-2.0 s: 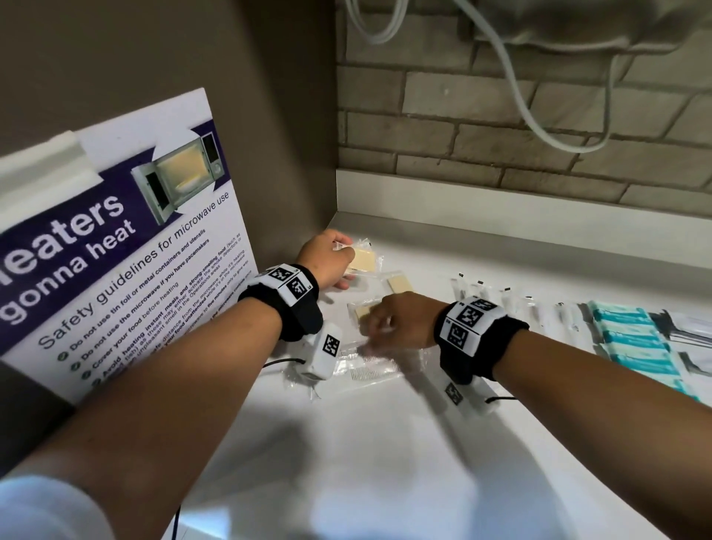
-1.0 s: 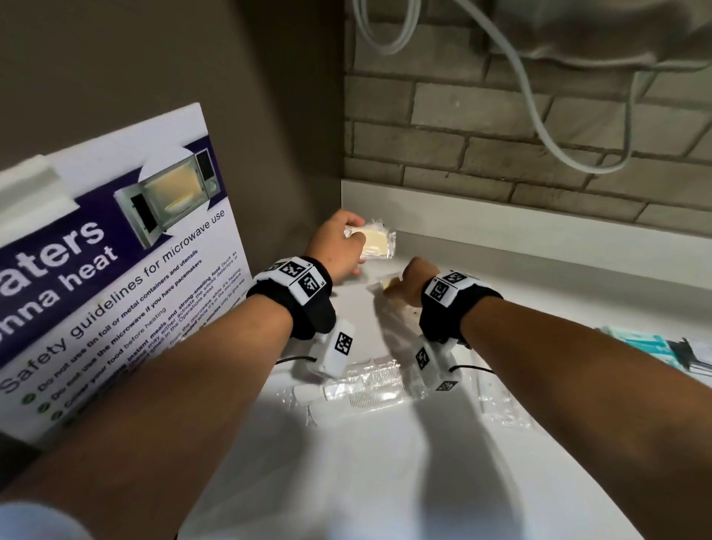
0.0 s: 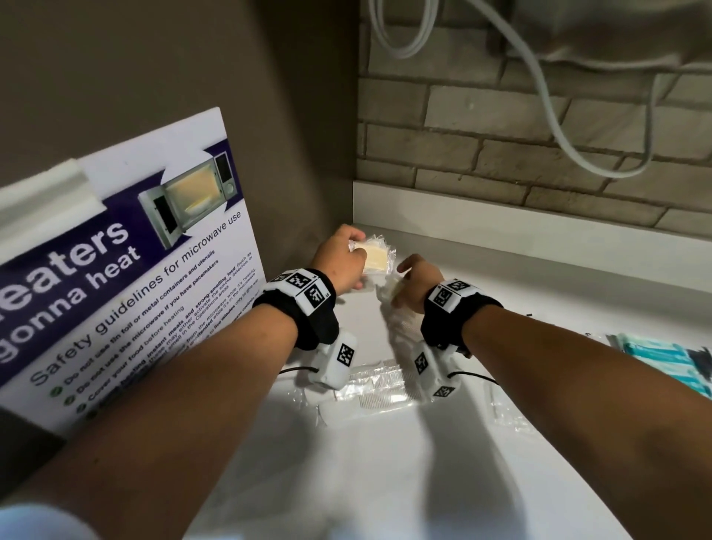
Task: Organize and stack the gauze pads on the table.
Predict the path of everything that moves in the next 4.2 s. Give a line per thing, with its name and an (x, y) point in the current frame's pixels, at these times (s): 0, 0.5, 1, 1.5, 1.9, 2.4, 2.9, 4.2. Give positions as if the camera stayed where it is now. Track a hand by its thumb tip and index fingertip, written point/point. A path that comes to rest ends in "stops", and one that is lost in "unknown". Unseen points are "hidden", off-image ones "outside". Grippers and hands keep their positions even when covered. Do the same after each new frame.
stack of wrapped beige gauze pads: (374, 257) (419, 292) (538, 496) outside outside (589, 530) (590, 536) outside
wrapped beige gauze pad: (392, 288) (430, 344) hidden hidden hidden hidden hidden hidden
left hand: (356, 250)/(364, 236) (399, 293)/(420, 268) (579, 485)/(569, 460) outside/(587, 476) outside/(555, 497) (555, 538)/(548, 489) (556, 539)/(549, 501) outside
right hand: (392, 302)/(402, 273) (435, 368)/(430, 323) (535, 507)/(541, 427) outside outside/(581, 519) outside/(576, 499) outside/(581, 511) outside

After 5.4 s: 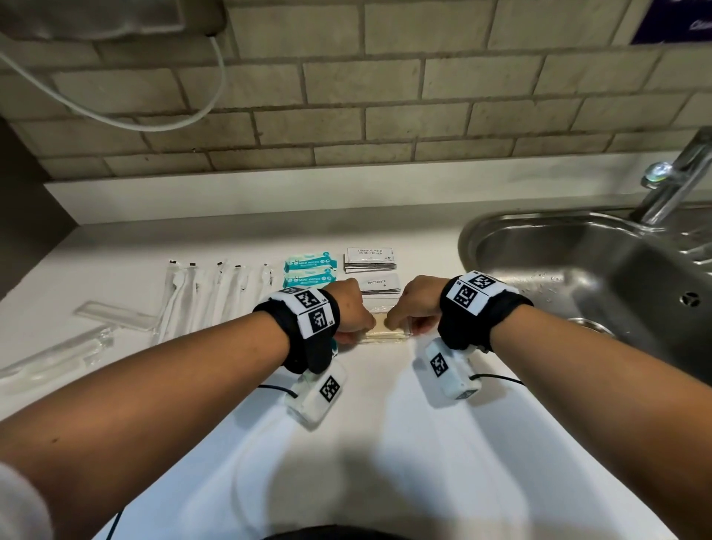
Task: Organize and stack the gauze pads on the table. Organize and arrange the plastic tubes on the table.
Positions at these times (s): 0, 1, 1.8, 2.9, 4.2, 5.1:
clear wrapped plastic tube: (117, 316) (117, 316) (115, 316) (115, 319) (91, 304) (84, 294)
clear wrapped plastic tube: hidden hidden hidden hidden (34, 301) (8, 303)
left hand: (374, 322)/(364, 313) (321, 276)/(309, 270) (54, 370)/(64, 349) (76, 297)/(70, 292) (54, 339)/(75, 314) (9, 325)/(22, 315)
right hand: (390, 329)/(398, 331) (349, 293)/(374, 291) (145, 334)/(152, 314) (108, 325)/(130, 303) (73, 339)/(92, 320) (21, 350)/(25, 353)

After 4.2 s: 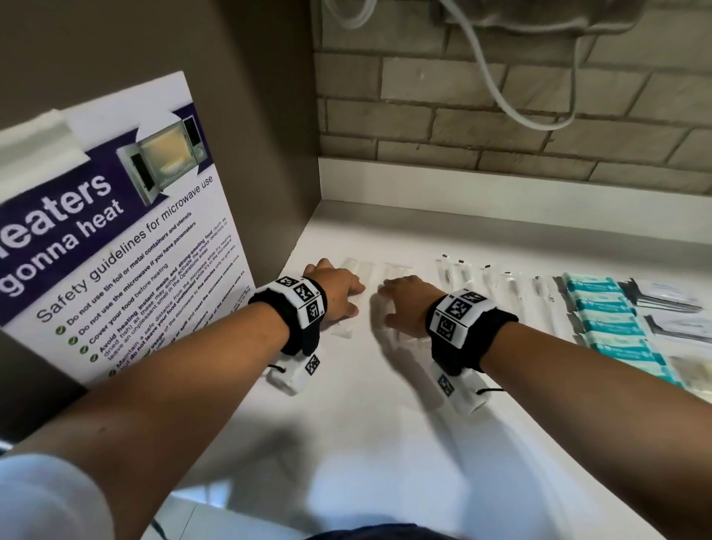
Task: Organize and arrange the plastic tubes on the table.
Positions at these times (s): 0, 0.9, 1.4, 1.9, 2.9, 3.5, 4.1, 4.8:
clear wrapped plastic tube: (398, 284) (396, 274) (402, 280) (408, 288) (430, 289) (439, 287) (441, 286) (419, 262)
clear wrapped plastic tube: hidden hidden hidden (381, 288) (391, 291) (395, 287) stops
clear wrapped plastic tube: hidden hidden hidden hidden (369, 268) (369, 267) (370, 269) (370, 284)
clear wrapped plastic tube: (363, 284) (333, 268) (349, 262) stops
clear wrapped plastic tube: (347, 271) (317, 266) stops
left hand: (357, 309)/(361, 288) (315, 286)/(314, 278) (322, 278)/(325, 269) (383, 322)/(379, 299) (404, 328)/(391, 298) (397, 328)/(395, 298) (403, 331)/(396, 302) (373, 312)/(372, 291)
right hand: (388, 315)/(386, 299) (340, 315)/(337, 317) (356, 297)/(357, 276) (404, 332)/(406, 311) (411, 325)/(422, 318) (418, 325)/(425, 313) (424, 327)/(427, 314) (397, 323)/(400, 307)

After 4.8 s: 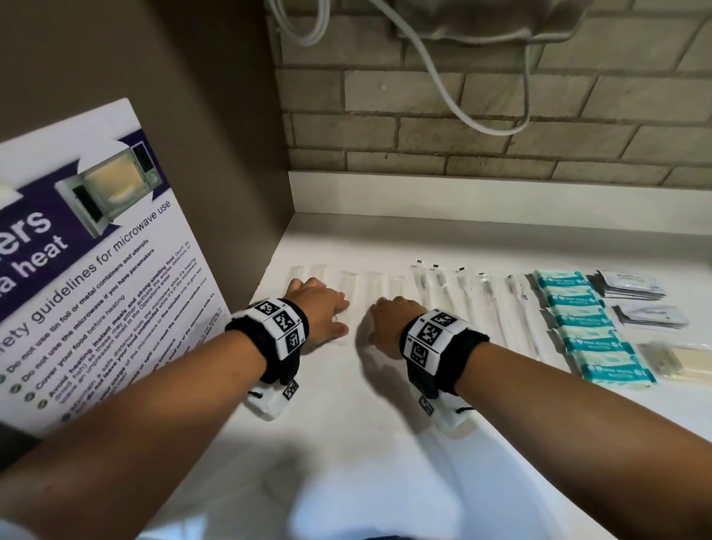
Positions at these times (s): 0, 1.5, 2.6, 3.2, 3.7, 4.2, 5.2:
clear wrapped plastic tube: (373, 296) (345, 282) stops
clear wrapped plastic tube: (346, 296) (354, 299) (325, 292) stops
clear wrapped plastic tube: (317, 274) (317, 274) hidden (296, 278) (308, 291) stops
clear wrapped plastic tube: (294, 279) (294, 279) (294, 279) hidden hidden (300, 329) (296, 312)
left hand: (350, 324)/(348, 302) (360, 321)/(350, 307) (335, 320)/(334, 294) (299, 298)/(305, 287) (297, 308)/(292, 311) (308, 309)/(303, 303) (330, 303)/(329, 286)
right hand: (375, 333)/(378, 317) (377, 329)/(377, 322) (346, 328)/(350, 329) (327, 316)/(331, 305) (331, 329)/(330, 320) (333, 327)/(334, 315) (348, 306)/(351, 294)

